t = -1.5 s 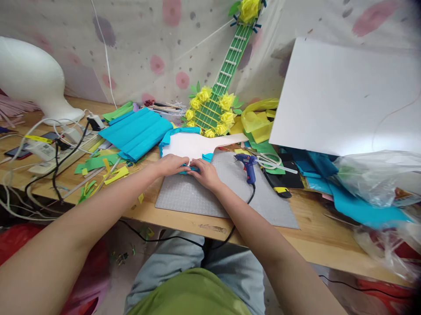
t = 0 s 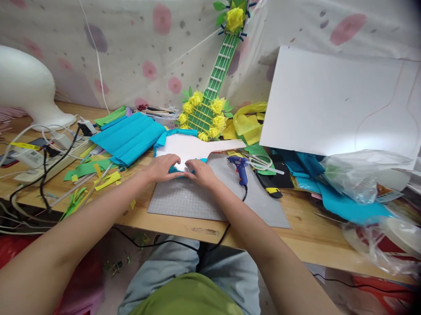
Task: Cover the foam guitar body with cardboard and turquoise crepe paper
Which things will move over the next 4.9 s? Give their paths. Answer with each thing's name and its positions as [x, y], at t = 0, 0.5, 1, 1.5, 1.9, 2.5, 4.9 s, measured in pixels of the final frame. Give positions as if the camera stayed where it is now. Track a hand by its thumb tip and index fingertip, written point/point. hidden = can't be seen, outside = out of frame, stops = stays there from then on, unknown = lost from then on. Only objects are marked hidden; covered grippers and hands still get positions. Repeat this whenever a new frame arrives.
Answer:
left hand: [183, 174]/[179, 165] [191, 178]/[189, 161] [188, 173]/[190, 164] [185, 170]/[189, 163] [186, 171]/[185, 153] [142, 138]/[138, 129] [150, 148]/[152, 148]
right hand: [184, 171]/[185, 166] [200, 168]/[196, 160] [197, 170]/[197, 161] [206, 163]/[208, 155] [200, 159]/[203, 154] [217, 149]/[217, 144] [209, 144]/[207, 144]

